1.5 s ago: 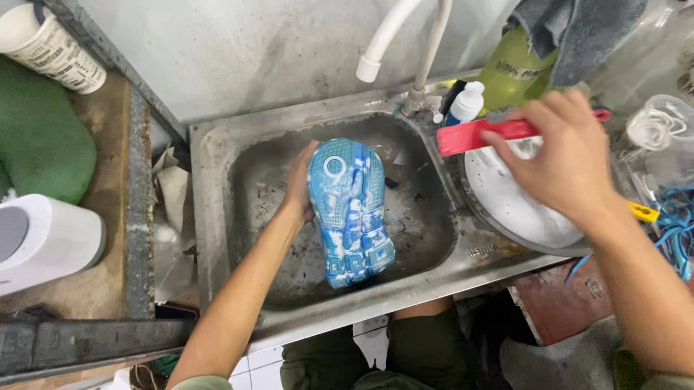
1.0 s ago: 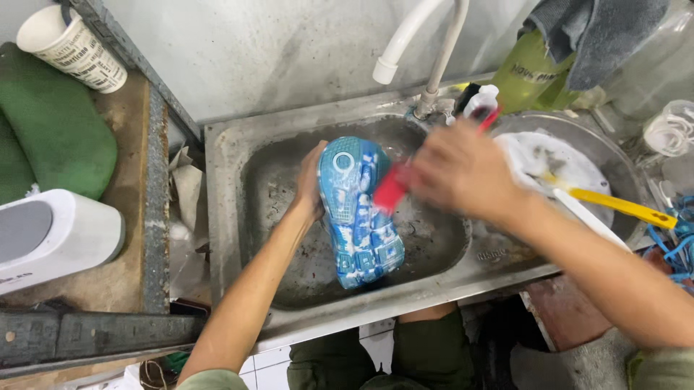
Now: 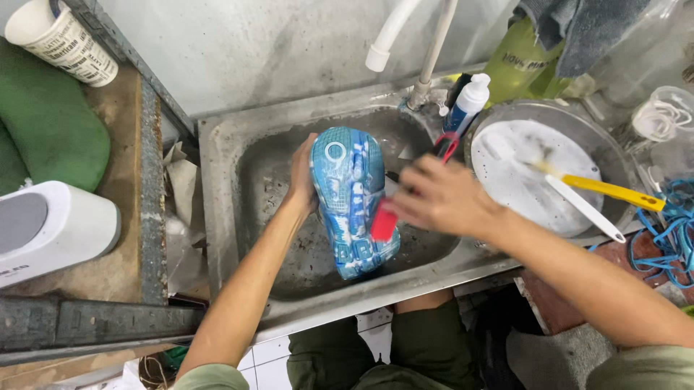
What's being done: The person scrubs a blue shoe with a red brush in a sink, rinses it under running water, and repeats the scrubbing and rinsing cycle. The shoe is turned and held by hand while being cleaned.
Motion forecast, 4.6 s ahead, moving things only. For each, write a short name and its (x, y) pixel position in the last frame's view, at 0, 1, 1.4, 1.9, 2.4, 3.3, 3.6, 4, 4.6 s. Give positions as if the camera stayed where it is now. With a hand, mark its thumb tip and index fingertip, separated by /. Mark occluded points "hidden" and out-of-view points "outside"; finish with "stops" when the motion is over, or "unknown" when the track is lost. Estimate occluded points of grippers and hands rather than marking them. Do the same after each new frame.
blue patterned shoe: (352, 202) (353, 201) (356, 202) (352, 201) (355, 183) (337, 209) (343, 211) stops
red scrub brush: (412, 190) (411, 190) (419, 148) (381, 202) (613, 133) (614, 127) (566, 130) (469, 100) (387, 141)
left hand: (318, 138)/(329, 144) (317, 137)/(327, 139) (320, 138)/(328, 139) (329, 130)/(338, 133) (316, 117)/(326, 127) (305, 144)/(332, 154) (309, 143)/(322, 141) stops
right hand: (390, 203)/(408, 205) (387, 198)/(406, 200) (387, 152)/(417, 154) (358, 224)/(379, 220) (581, 139)/(604, 135) (614, 137)/(613, 119) (558, 141)/(555, 115) (455, 116)/(454, 92) (364, 160)/(389, 152)

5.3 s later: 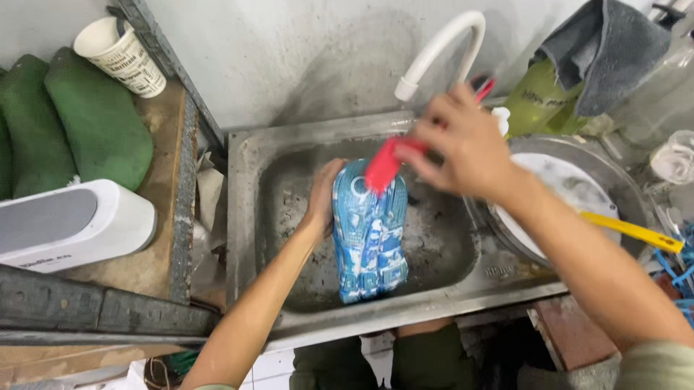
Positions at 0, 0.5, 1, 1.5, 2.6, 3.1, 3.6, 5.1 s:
blue patterned shoe: (370, 231) (368, 232) (362, 221) (368, 223) (364, 223) (370, 221) (361, 220) (363, 217)
red scrub brush: (423, 139) (385, 189) (380, 214) (422, 154) (402, 208) (433, 144) (395, 213) (452, 208)
left hand: (349, 159)/(359, 158) (344, 162)/(354, 160) (333, 157)/(342, 155) (337, 160)/(347, 160) (334, 160)/(347, 166) (338, 160)/(349, 159) (329, 158)/(338, 164) (322, 159)/(329, 169)
right hand: (396, 152)/(417, 146) (369, 210)/(382, 213) (370, 229)/(376, 230) (394, 167)/(416, 165) (389, 227)/(395, 226) (400, 152)/(424, 150) (375, 216)/(396, 221) (429, 202)/(449, 208)

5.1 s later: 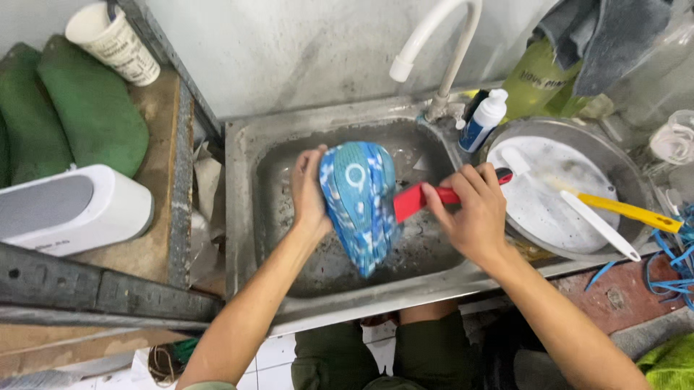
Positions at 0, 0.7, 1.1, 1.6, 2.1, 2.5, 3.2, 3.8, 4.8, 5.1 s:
blue patterned shoe: (359, 205) (365, 211) (364, 212) (361, 207) (375, 155) (363, 172) (358, 212) (361, 210) (351, 206) (350, 193)
red scrub brush: (447, 194) (453, 198) (459, 195) (587, 147) (638, 151) (639, 150) (450, 138) (411, 147) (407, 207) (428, 236)
left hand: (317, 147)/(324, 157) (329, 151)/(332, 164) (326, 151)/(329, 163) (324, 150)/(330, 148) (337, 95)/(348, 101) (337, 89)/(359, 107) (341, 141)/(347, 136) (340, 136)/(345, 148) (320, 136)/(326, 139) (321, 126)/(329, 132)
right hand: (423, 188)/(444, 193) (433, 190)/(449, 195) (434, 187)/(453, 194) (560, 134)/(584, 144) (636, 158)/(637, 141) (642, 162)/(643, 130) (425, 142)/(443, 131) (390, 159)/(397, 149) (390, 213)/(400, 208) (412, 242)/(423, 237)

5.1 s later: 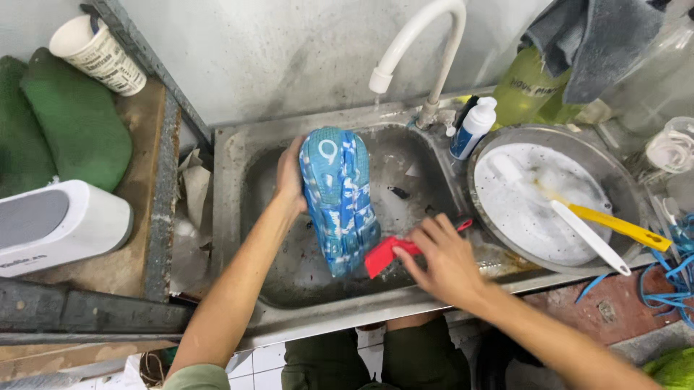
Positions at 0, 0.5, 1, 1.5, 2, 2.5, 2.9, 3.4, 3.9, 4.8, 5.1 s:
blue patterned shoe: (338, 200) (365, 163) (371, 153) (362, 155) (361, 156) (346, 158) (348, 147) (351, 121) (348, 117) (314, 157) (295, 170)
red scrub brush: (414, 246) (410, 255) (410, 255) (409, 258) (409, 259) (408, 258) (409, 257) (410, 257) (409, 258) (411, 246) (400, 220)
left hand: (308, 133)/(318, 139) (337, 101)/(344, 110) (334, 90)/(345, 99) (331, 89)/(336, 105) (333, 89)/(333, 106) (309, 94)/(318, 99) (307, 88)/(316, 94) (300, 76)/(310, 87) (295, 78)/(304, 89) (270, 91)/(278, 96) (251, 107)/(259, 115)
right hand: (398, 252)/(409, 247) (396, 258)/(407, 256) (396, 259)/(406, 256) (395, 262)/(406, 260) (395, 263)/(407, 260) (393, 261)/(409, 258) (393, 261)/(410, 258) (393, 260)/(409, 256) (393, 262)/(408, 258) (401, 267)/(404, 243) (404, 228)/(397, 212)

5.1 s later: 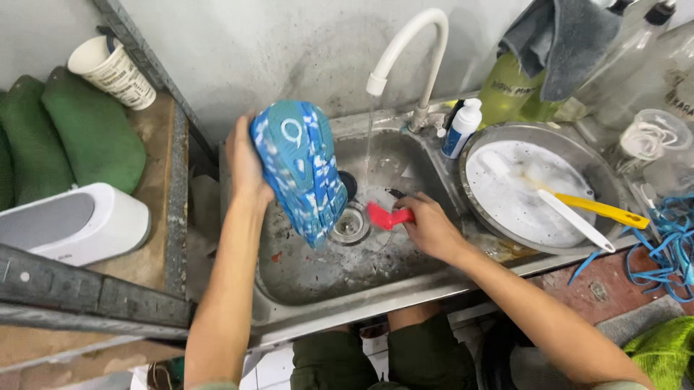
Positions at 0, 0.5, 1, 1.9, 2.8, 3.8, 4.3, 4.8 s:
blue patterned shoe: (299, 170) (282, 170) (284, 176) (297, 182) (311, 172) (324, 168) (343, 217) (337, 215)
red scrub brush: (399, 216) (387, 179) (389, 188) (435, 134) (437, 123) (435, 106) (431, 140) (405, 214)
left hand: (258, 112)/(265, 120) (228, 124)/(237, 139) (235, 135)/(238, 153) (246, 141)/(252, 151) (262, 132)/(271, 139) (280, 120)/(288, 127) (319, 147)/(339, 164) (303, 155)/(312, 162)
right hand: (403, 222)/(395, 208) (379, 183)/(380, 187) (385, 187)/(379, 196) (432, 132)/(428, 133) (433, 121)/(429, 119) (430, 105)/(429, 101) (432, 150)/(429, 136) (390, 222)/(388, 217)

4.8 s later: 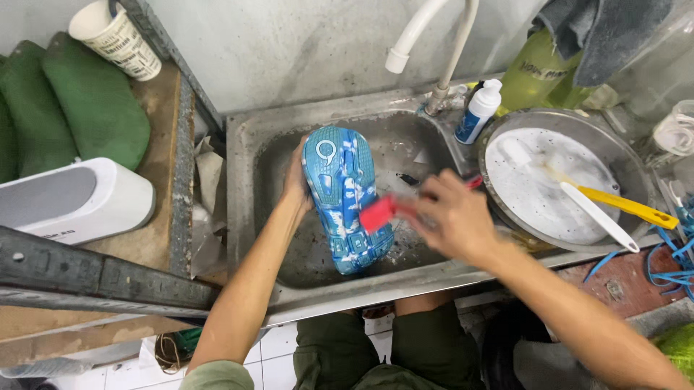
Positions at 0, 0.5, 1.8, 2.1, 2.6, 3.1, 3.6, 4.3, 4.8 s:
red scrub brush: (418, 204) (440, 179) (416, 145) (414, 140) (393, 182) (389, 172) (380, 204) (377, 204) (410, 230)
left hand: (313, 136)/(322, 143) (318, 137)/(323, 137) (318, 137)/(326, 137) (317, 140)/(326, 138) (317, 134)/(333, 137) (318, 140)/(329, 145) (314, 138)/(325, 155) (309, 141)/(321, 158) (299, 145)/(315, 158)
right hand: (402, 211)/(400, 206) (423, 189)/(427, 180) (397, 154)/(412, 149) (396, 152)/(410, 146) (379, 200)/(384, 193) (374, 180)/(383, 174) (361, 206)/(385, 207) (358, 206)/(379, 210) (392, 233)/(406, 235)

